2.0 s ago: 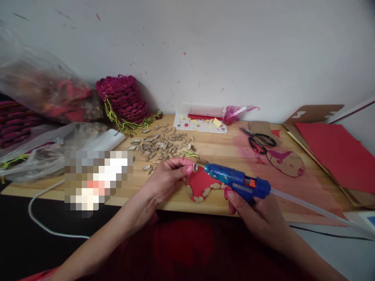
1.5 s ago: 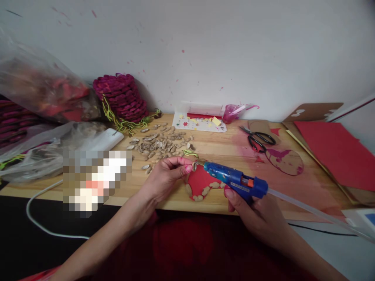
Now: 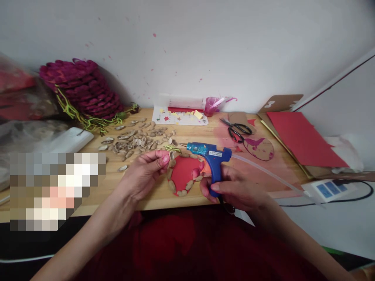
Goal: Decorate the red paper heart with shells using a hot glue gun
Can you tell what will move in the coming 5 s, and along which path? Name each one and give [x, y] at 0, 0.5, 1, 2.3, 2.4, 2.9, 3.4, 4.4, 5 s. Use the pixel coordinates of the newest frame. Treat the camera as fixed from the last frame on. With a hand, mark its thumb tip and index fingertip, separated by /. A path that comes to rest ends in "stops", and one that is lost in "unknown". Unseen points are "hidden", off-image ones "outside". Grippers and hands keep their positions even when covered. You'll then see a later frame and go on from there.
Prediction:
blue hot glue gun: [212, 156] [215, 158] [219, 159] [214, 158] [213, 158] [212, 160] [212, 171] [210, 176] [213, 171]
left hand: [171, 158]/[168, 157] [170, 157]/[169, 156] [171, 157]/[169, 157] [172, 159]/[171, 161] [172, 160]/[170, 163] [173, 161]/[169, 165] [173, 161]/[170, 164] [173, 159]/[170, 162] [172, 159]/[170, 161]
right hand: [213, 189]/[205, 178] [211, 173]/[205, 181] [208, 172]/[211, 195] [209, 168]/[206, 181] [209, 168]/[205, 180] [206, 169]/[203, 181] [204, 182]/[205, 188] [204, 185]/[199, 175] [205, 183]/[202, 177]

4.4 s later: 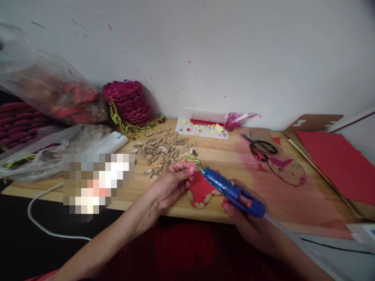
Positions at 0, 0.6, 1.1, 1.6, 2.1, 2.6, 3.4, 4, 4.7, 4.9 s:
blue hot glue gun: [233, 193] [235, 188] [228, 197] [225, 195] [237, 192] stops
right hand: [226, 201]/[222, 190] [227, 199]/[223, 193] [227, 199]/[220, 184] [229, 199]/[221, 182] [229, 206]/[230, 210] [229, 201]/[234, 221] [230, 203]/[232, 214] [229, 203]/[230, 210] [229, 202]/[228, 205] [230, 200]/[239, 221]

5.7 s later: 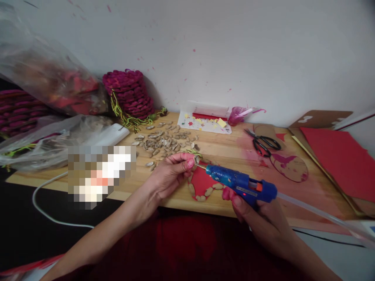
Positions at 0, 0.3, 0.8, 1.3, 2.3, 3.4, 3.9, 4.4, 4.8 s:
blue hot glue gun: [243, 185] [243, 185] [243, 186] [242, 186] [245, 172] [243, 163] stops
left hand: [197, 162]/[193, 160] [197, 163]/[193, 160] [197, 163]/[194, 159] [197, 163]/[193, 160] [200, 158]/[195, 157] [197, 161]/[200, 163] [197, 160]/[199, 164] [196, 160]/[198, 165] [198, 160]/[197, 167]
right hand: [233, 194]/[231, 203] [233, 194]/[232, 205] [233, 198]/[241, 217] [232, 197]/[240, 215] [236, 180]/[237, 195] [235, 167]/[226, 169] stops

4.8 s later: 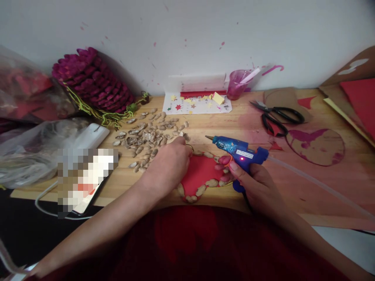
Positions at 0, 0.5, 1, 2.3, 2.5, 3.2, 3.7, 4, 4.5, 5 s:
left hand: [186, 154]/[186, 162] [180, 155]/[184, 156] [183, 153]/[189, 157] [183, 151]/[187, 154] [184, 151]/[189, 154] [187, 154]/[187, 160] [188, 154]/[186, 162] [186, 153]/[186, 162] [187, 154]/[187, 162] [180, 152]/[184, 153]

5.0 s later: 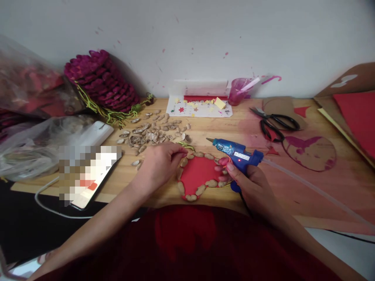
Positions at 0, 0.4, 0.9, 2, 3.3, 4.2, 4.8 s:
blue hot glue gun: [238, 155] [238, 156] [238, 155] [270, 188] [270, 161] [264, 167] [260, 166]
red paper heart with shell border and green tassel: [199, 173] [199, 173] [199, 173] [209, 178] [196, 174] [201, 171] [201, 171]
left hand: [182, 152]/[186, 154] [187, 154]/[192, 157] [187, 153]/[190, 159] [186, 161]/[195, 158] [208, 257]/[205, 239] unknown
right hand: [226, 163]/[220, 164] [225, 163]/[220, 164] [224, 163]/[220, 164] [264, 197]/[253, 193] [259, 165]/[254, 165] [254, 171]/[247, 172] [249, 172]/[243, 172]

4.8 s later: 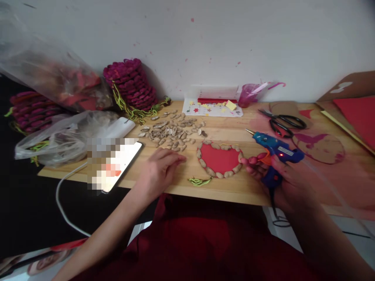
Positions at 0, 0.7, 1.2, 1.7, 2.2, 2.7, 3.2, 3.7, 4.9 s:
left hand: [181, 163]/[185, 162] [181, 160]/[184, 163] [175, 158]/[180, 158] [206, 189]/[216, 189] [171, 143]/[174, 144] [171, 142]/[172, 142] [203, 149]/[203, 151] [202, 140]/[198, 145] [204, 149]/[205, 150]

